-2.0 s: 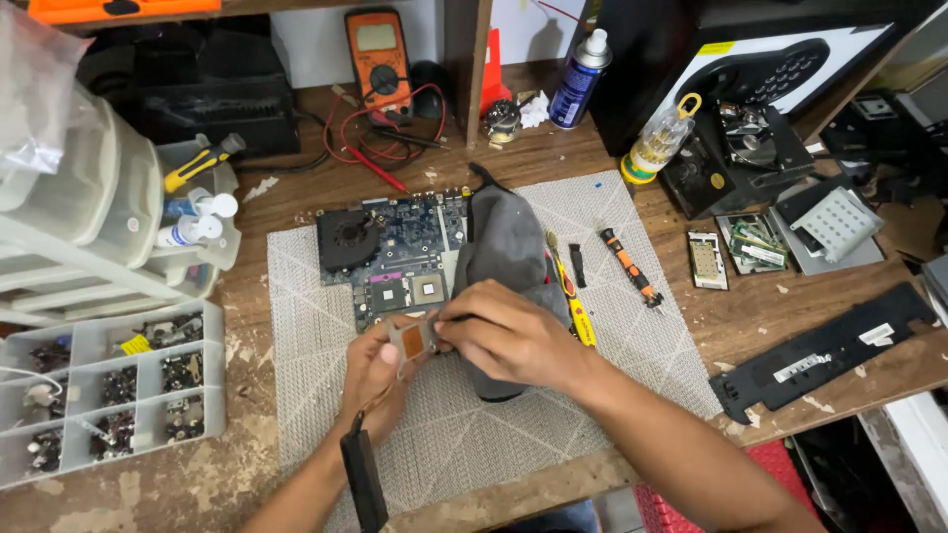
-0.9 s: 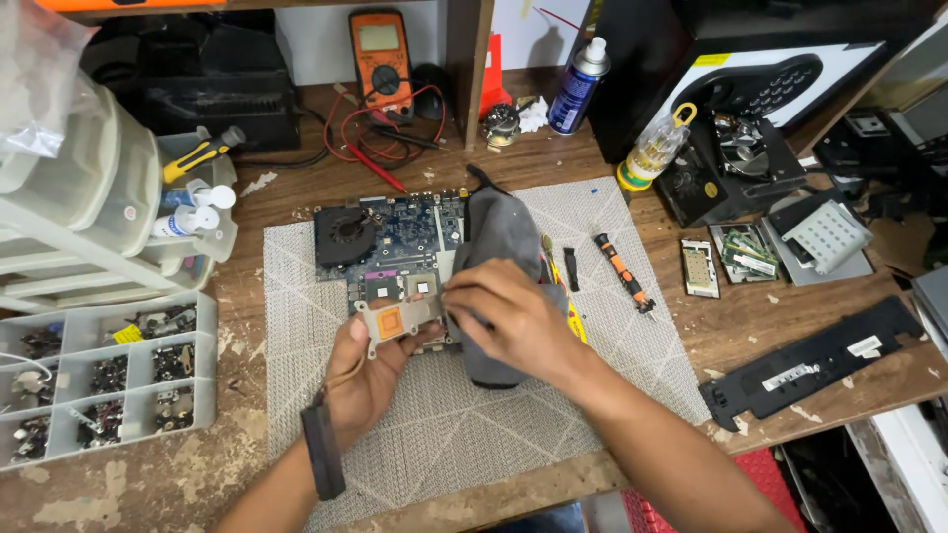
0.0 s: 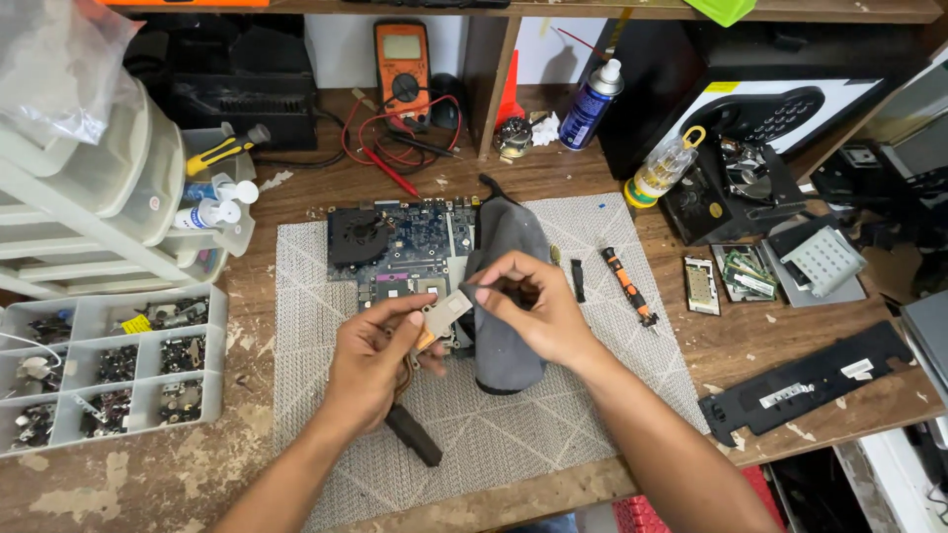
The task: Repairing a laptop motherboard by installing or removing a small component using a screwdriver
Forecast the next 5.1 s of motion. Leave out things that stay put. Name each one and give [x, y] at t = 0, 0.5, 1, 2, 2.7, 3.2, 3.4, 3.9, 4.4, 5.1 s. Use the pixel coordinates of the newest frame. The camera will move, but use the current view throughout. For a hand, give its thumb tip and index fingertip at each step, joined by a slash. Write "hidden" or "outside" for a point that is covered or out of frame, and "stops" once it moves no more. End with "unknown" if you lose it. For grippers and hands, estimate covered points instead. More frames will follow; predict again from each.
laptop heatsink with copper pipe and black fins: [415, 352] [408, 345] [409, 352] [407, 365] [400, 359] [386, 353] [389, 358] [383, 400] [405, 384] [425, 390]
left hand: [418, 321]/[431, 295] [432, 334]/[433, 305] [433, 343]/[439, 321] [433, 329]/[433, 321] [420, 339]/[436, 313] [405, 312]/[411, 302] [408, 306]/[420, 299] [412, 318]/[419, 333] [432, 328]/[425, 342] [443, 339]/[441, 331]
right hand: [477, 294]/[479, 284] [471, 305]/[477, 298] [459, 322]/[468, 316] [454, 340]/[440, 292] [465, 326]/[462, 297] [566, 265]/[567, 250] [564, 289]/[559, 271] [474, 367]/[479, 322] [473, 332]/[466, 319] [440, 349]/[434, 333]

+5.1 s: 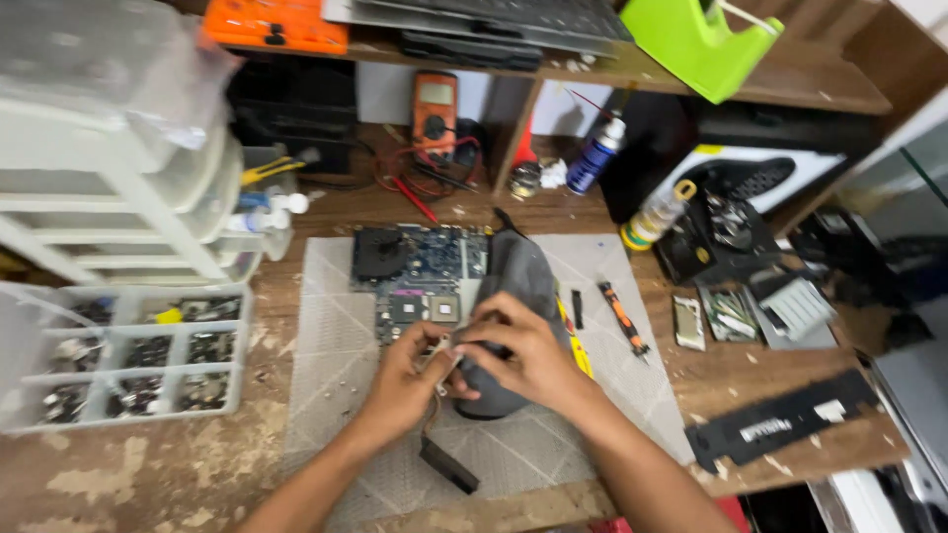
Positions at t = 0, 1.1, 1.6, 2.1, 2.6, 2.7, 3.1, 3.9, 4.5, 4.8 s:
laptop heatsink with copper pipe and black fins: [436, 397] [461, 383] [463, 373] [440, 368] stops
gray cleaning cloth: [515, 296] [531, 290] stops
left hand: [455, 349]/[453, 343] [465, 366]/[469, 329] [462, 354]/[471, 329] [438, 341]/[457, 338] [439, 342]/[451, 341] [439, 341]/[445, 348] [439, 343]/[448, 356] [433, 343]/[442, 352] [440, 346]/[449, 355] [441, 345]/[447, 354]
right hand: [458, 353]/[453, 339] [485, 324]/[480, 311] [488, 320]/[488, 311] [483, 326]/[481, 320] [485, 326]/[482, 321] [486, 326]/[484, 320] [486, 329]/[486, 326] [490, 325]/[491, 322] [492, 322]/[493, 317] [479, 344]/[488, 333]

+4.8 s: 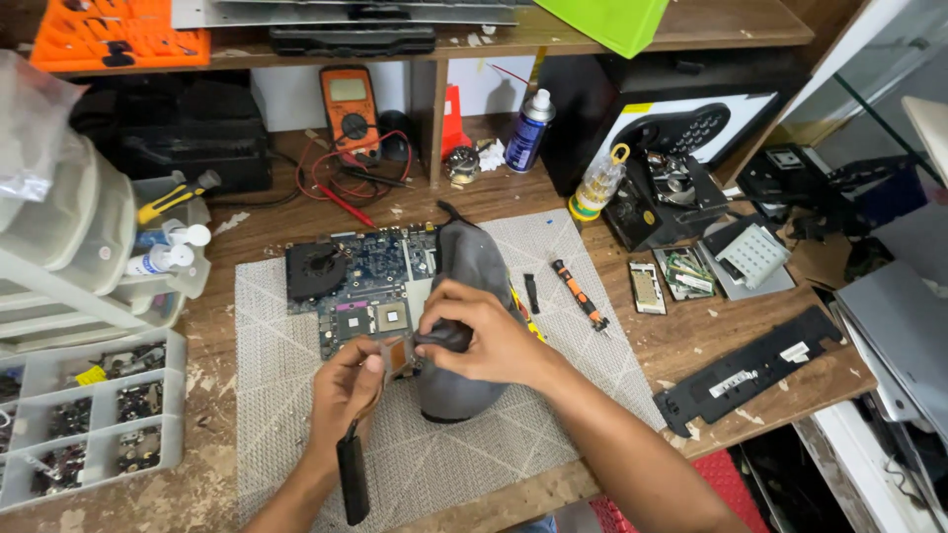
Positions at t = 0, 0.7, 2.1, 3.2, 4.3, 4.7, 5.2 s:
laptop heatsink with copper pipe and black fins: [379, 385] [360, 388] [367, 384] [391, 423] [444, 396] [429, 401] [419, 402]
gray cleaning cloth: [468, 286] [447, 286] [432, 290] [423, 303] [460, 282] stops
left hand: [379, 358]/[391, 363] [355, 352]/[386, 340] [355, 352]/[390, 344] [418, 374]/[398, 321] [427, 369]/[404, 318] [441, 403]/[413, 317] [438, 402]/[409, 313]
right hand: [416, 350]/[424, 338] [401, 361]/[403, 346] [402, 360]/[401, 338] [392, 362]/[395, 350] [421, 352]/[417, 339] [426, 345]/[420, 336] [443, 360]/[417, 340]

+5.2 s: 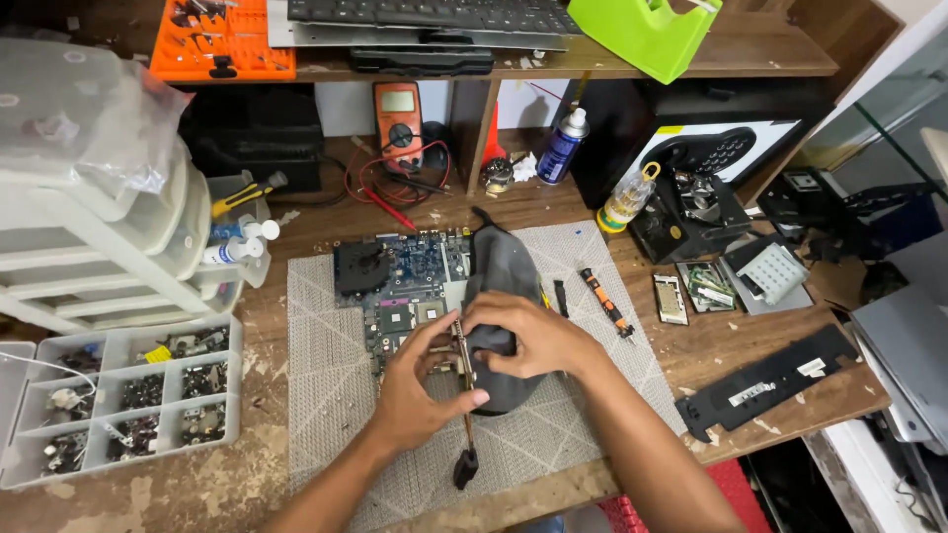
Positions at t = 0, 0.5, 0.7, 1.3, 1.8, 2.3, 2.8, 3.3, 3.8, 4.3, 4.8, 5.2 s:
laptop heatsink with copper pipe and black fins: [467, 392] [465, 384] [461, 392] [446, 397] [431, 397] [432, 393] [434, 396] [431, 382] [434, 382] [440, 387] [431, 378] [439, 384]
left hand: [486, 393]/[457, 310] [480, 390]/[461, 320] [471, 382]/[457, 329] [453, 370]/[455, 335] [437, 360]/[453, 338] [436, 361]/[455, 336] [438, 359]/[454, 337] [429, 349]/[455, 337] [438, 348]/[453, 353] [442, 348]/[455, 347] [425, 344]/[451, 339] [434, 365]/[455, 350]
right hand: [488, 355]/[463, 336] [489, 324]/[479, 316] [476, 334]/[466, 323] [471, 337]/[463, 327] [462, 348]/[460, 339] [469, 343]/[461, 339] [466, 348]/[463, 340] [473, 355]/[467, 350] [473, 344]/[467, 340] [470, 328]/[466, 327] [465, 333]/[458, 327] [468, 322]/[470, 320]

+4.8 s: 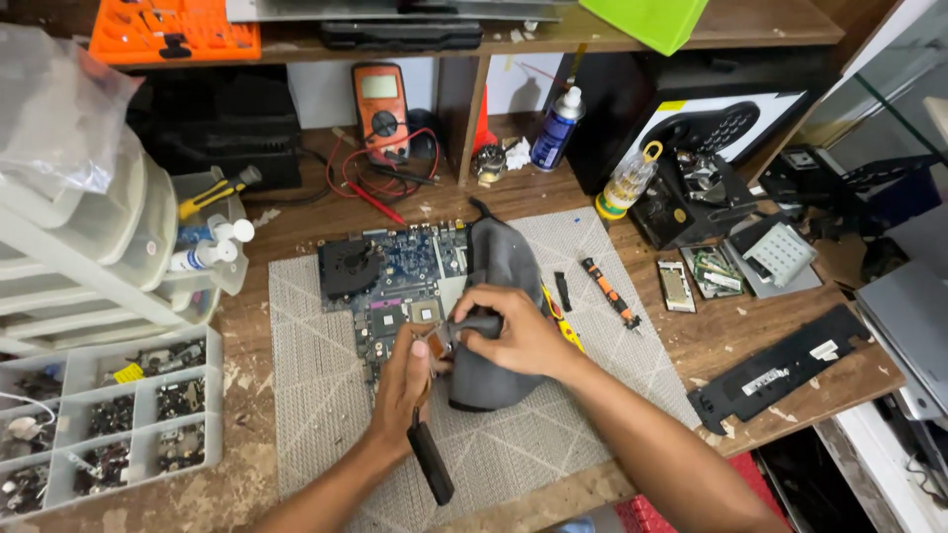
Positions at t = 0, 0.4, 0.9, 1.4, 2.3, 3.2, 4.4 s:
laptop heatsink with copper pipe and black fins: [428, 382] [437, 388] [413, 384] [400, 383] [402, 390] [424, 395] [420, 394]
left hand: [421, 345]/[448, 338] [431, 368]/[453, 350] [400, 343]/[445, 341] [392, 342]/[444, 345] [387, 363]/[441, 342] [420, 356]/[436, 356] [416, 363]/[442, 359]
right hand: [463, 332]/[455, 325] [466, 320]/[468, 317] [465, 356]/[460, 344] [467, 366]/[462, 350] [463, 355]/[462, 349] [443, 351]/[445, 342] [448, 345]/[448, 339]

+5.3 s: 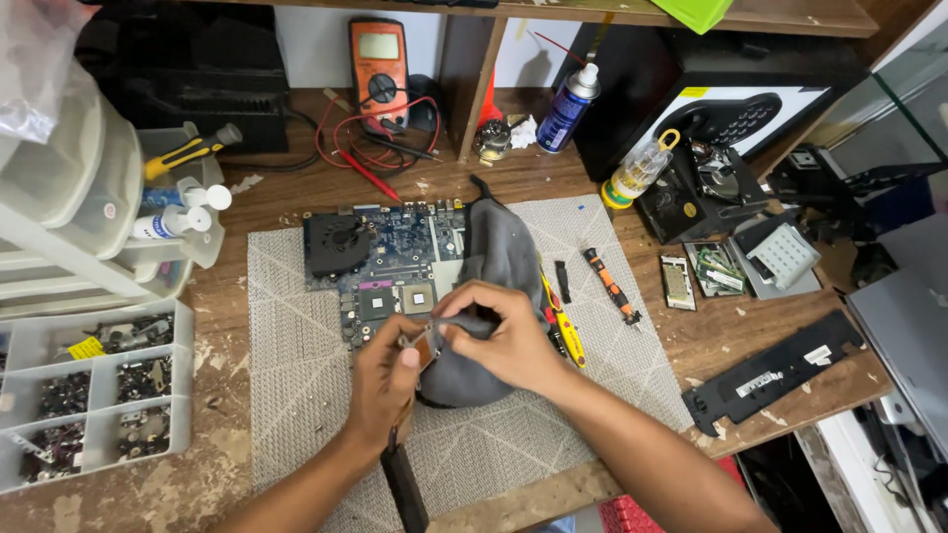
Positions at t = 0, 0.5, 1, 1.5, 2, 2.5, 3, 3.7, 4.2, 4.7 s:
left hand: [414, 351]/[432, 352] [410, 352]/[428, 338] [401, 354]/[425, 349] [404, 335]/[435, 352] [407, 331]/[431, 366] [404, 333]/[430, 359] [401, 336]/[427, 366] [404, 330]/[430, 358] stops
right hand: [439, 327]/[442, 319] [434, 347]/[439, 334] [438, 347]/[437, 338] [442, 351]/[435, 359] [442, 352]/[441, 362] [442, 338]/[442, 333] [437, 358]/[437, 360] [434, 347]/[437, 345] [437, 357]/[436, 358] [438, 360]/[431, 372]

